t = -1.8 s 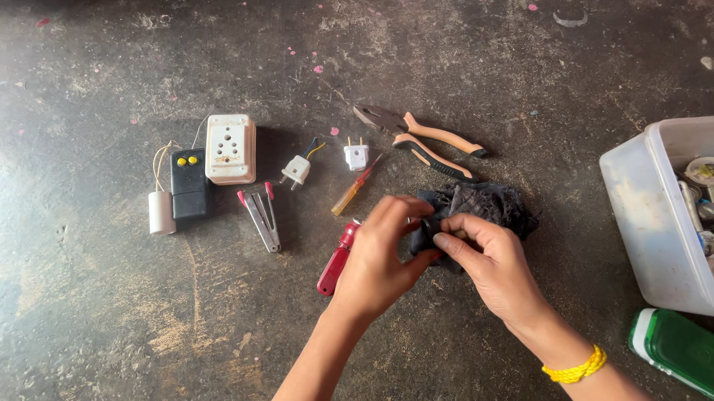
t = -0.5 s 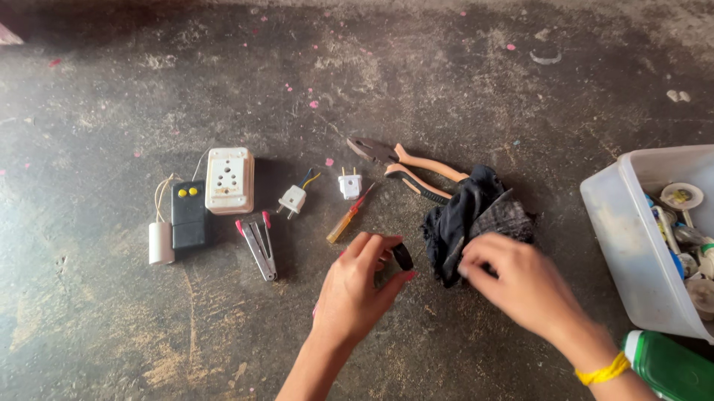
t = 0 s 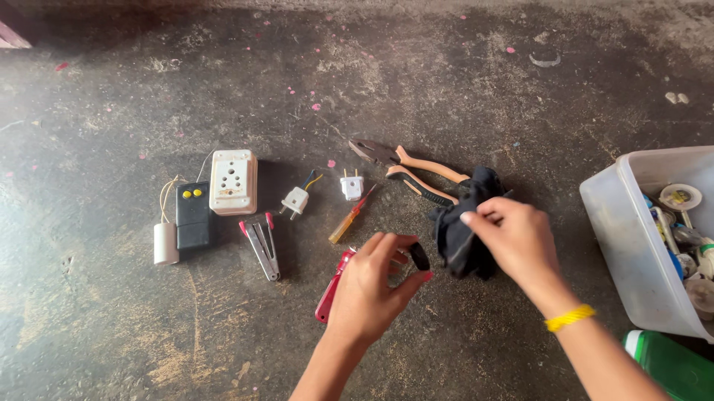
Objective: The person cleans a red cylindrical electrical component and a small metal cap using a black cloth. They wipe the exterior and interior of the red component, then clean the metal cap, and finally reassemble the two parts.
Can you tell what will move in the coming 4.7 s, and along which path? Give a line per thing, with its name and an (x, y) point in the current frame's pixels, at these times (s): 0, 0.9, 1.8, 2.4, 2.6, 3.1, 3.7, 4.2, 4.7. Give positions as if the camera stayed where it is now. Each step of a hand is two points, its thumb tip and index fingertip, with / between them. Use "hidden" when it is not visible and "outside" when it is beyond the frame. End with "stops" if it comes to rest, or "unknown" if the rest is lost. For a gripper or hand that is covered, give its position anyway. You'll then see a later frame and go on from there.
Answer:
black cloth: (466, 228) (472, 241) (475, 234) (488, 242) (476, 234) (477, 234) (469, 287) (466, 286) (457, 272)
black ring cap: (419, 256) (423, 240) (436, 235) (439, 248) (449, 248) (442, 250) (456, 240) (454, 231) (442, 256)
left hand: (428, 277)/(412, 241) (430, 256)/(424, 229) (447, 251)/(437, 228) (445, 265)/(439, 236) (450, 260)/(453, 246) (440, 252)/(448, 250) (459, 257)/(449, 227) (459, 244)/(446, 224) (432, 239)/(433, 266)
right hand: (466, 216)/(477, 213) (468, 225)/(472, 215) (482, 255)/(489, 206) (490, 234)/(498, 227) (472, 246)/(477, 234) (466, 257)/(457, 244) (477, 250)/(462, 249) (469, 253)/(459, 249) (451, 266)/(457, 256)

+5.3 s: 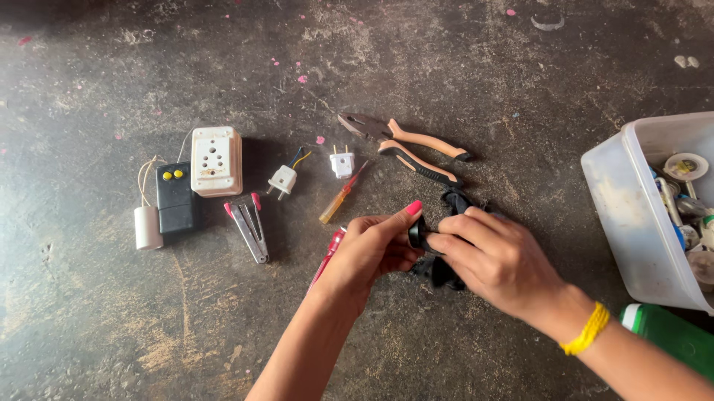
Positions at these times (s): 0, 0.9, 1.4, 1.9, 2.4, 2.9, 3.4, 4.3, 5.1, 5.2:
black cloth: (448, 254) (454, 261) (456, 268) (457, 275) (457, 276) (482, 243) (463, 259) (463, 280) (443, 281) (449, 280)
black ring cap: (417, 233) (430, 213) (432, 217) (430, 223) (430, 227) (420, 227) (425, 229) (424, 232) (423, 229) (415, 227)
left hand: (410, 209)/(416, 239) (443, 226)/(431, 198) (441, 246)/(421, 187) (422, 241)/(427, 226) (438, 246)/(431, 210) (409, 227)/(421, 211) (415, 228)/(428, 218) (433, 250)/(421, 197) (419, 210)/(426, 205) (411, 205)/(419, 218)
right hand: (440, 249)/(432, 234) (446, 241)/(443, 231) (444, 228)/(440, 225) (451, 228)/(439, 233) (448, 228)/(438, 234) (511, 175)/(502, 173) (454, 232)/(439, 225) (452, 248)/(443, 226) (435, 248)/(429, 232) (442, 235)/(428, 223)

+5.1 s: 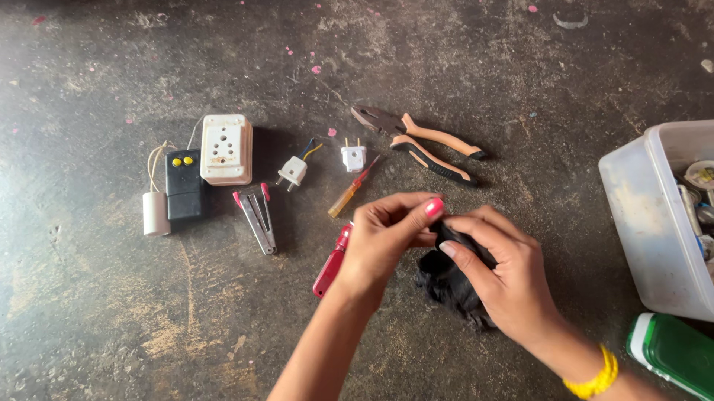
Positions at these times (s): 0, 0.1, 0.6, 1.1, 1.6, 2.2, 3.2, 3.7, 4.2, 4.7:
black cloth: (455, 281) (461, 280) (462, 276) (471, 282) (486, 268) (479, 273) (496, 246) (488, 247) (486, 235) (497, 224)
black ring cap: (436, 226) (428, 224) (439, 213) (444, 219) (440, 224) (459, 218) (381, 207) hidden hidden hidden
left hand: (434, 206)/(440, 201) (425, 200)/(432, 215) (450, 231)/(442, 200) (448, 239)/(447, 198) (438, 228)/(437, 211) (440, 209)/(445, 211) (367, 204)/(365, 191) (384, 201)/(395, 187) (391, 218)/(394, 215) (392, 219)/(394, 215)
right hand: (448, 246)/(443, 229) (456, 233)/(442, 220) (452, 244)/(438, 226) (483, 228)/(453, 216) (486, 224)/(461, 219) (477, 235)/(467, 216) (481, 201)/(470, 188) (469, 214)/(460, 198) (461, 217)/(453, 204) (460, 221)/(450, 207)

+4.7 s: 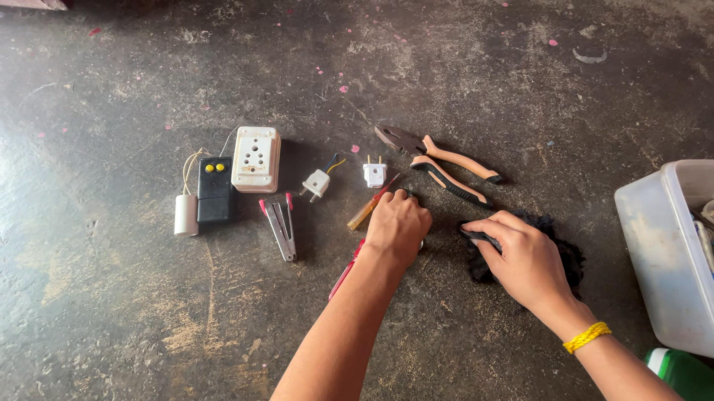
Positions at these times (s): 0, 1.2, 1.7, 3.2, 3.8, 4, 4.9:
black cloth: (513, 245) (477, 258) (467, 262) (487, 266) (514, 336) (520, 364) (489, 317)
clear round lens: (419, 244) (452, 242) (447, 238) (462, 239) hidden hidden (473, 244)
left hand: (410, 235)/(412, 231) (429, 237)/(458, 233) (436, 241)/(451, 230) (445, 263)/(461, 217) (475, 281)/(459, 215) (490, 299)/(478, 218) (467, 244)/(476, 228)
right hand: (477, 240)/(467, 226) (473, 237)/(472, 223) (459, 240)/(463, 230) (464, 253)/(476, 227) (478, 262)/(470, 232) (495, 279)/(488, 248) (487, 255)/(477, 234)

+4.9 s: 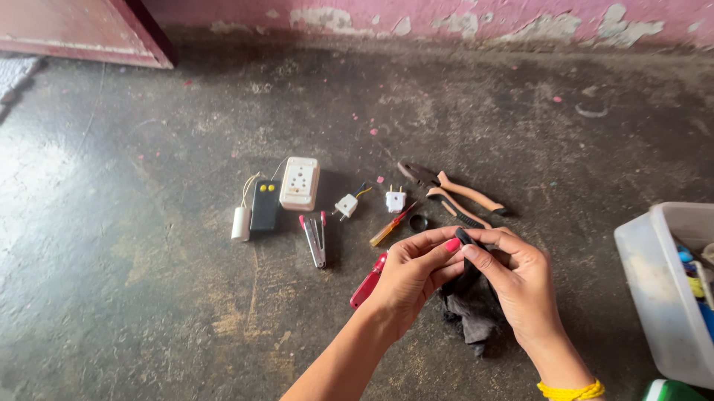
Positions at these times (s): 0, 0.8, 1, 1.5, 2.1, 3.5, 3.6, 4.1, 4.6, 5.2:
black cloth: (469, 301) (455, 285) (451, 285) (474, 291) (461, 293) (462, 288) (462, 286) (459, 288) (459, 280) (458, 289)
clear round lens: (459, 242) (446, 246) (445, 247) (442, 249) (450, 242) (442, 245) (442, 245) (453, 240) stops
left hand: (452, 240)/(463, 231) (437, 250)/(448, 233) (429, 249)/(439, 233) (434, 238)/(431, 243) (439, 243)/(451, 230) (437, 244)/(447, 227) (438, 248)/(448, 228) (439, 240)/(443, 224) (444, 249)/(440, 214) (444, 244)/(446, 219)
right hand: (468, 250)/(463, 235) (455, 247)/(455, 241) (448, 247)/(448, 239) (491, 247)/(491, 238) (460, 252)/(460, 245) (450, 240)/(450, 232) (452, 246)/(452, 239) (460, 256)/(461, 248) (460, 238)/(463, 232) (457, 245)/(460, 240)

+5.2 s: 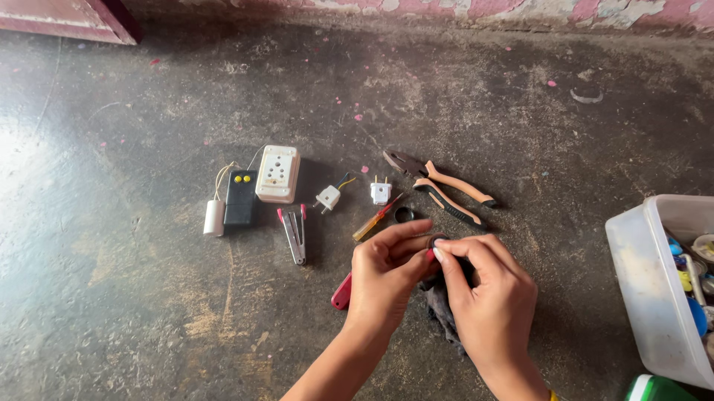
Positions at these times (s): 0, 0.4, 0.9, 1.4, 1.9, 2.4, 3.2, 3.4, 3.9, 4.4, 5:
black cloth: (445, 299) (456, 301) (439, 300) (479, 283) (440, 296) (434, 296) (452, 300) (446, 296) (450, 294) (458, 291) (436, 293)
clear round lens: (437, 245) (444, 247) (436, 244) hidden hidden hidden hidden hidden hidden (419, 250) (422, 245)
left hand: (430, 249)/(432, 221) (430, 247)/(434, 232) (425, 240)/(427, 227) (431, 236)/(431, 232) (426, 243)/(425, 241) (419, 241)/(417, 242) (436, 246)/(437, 243) (435, 245)/(435, 240) (432, 244)/(430, 244) (405, 252)/(419, 232) (435, 243)/(430, 224)
right hand: (443, 251)/(447, 245) (458, 248)/(459, 239) (436, 259)/(439, 248) (516, 233)/(515, 221) (443, 247)/(447, 241) (433, 237)/(437, 235) (449, 246)/(445, 226) (453, 241)/(445, 241) (456, 247)/(445, 218) (477, 242)/(478, 211) (441, 259)/(441, 245)

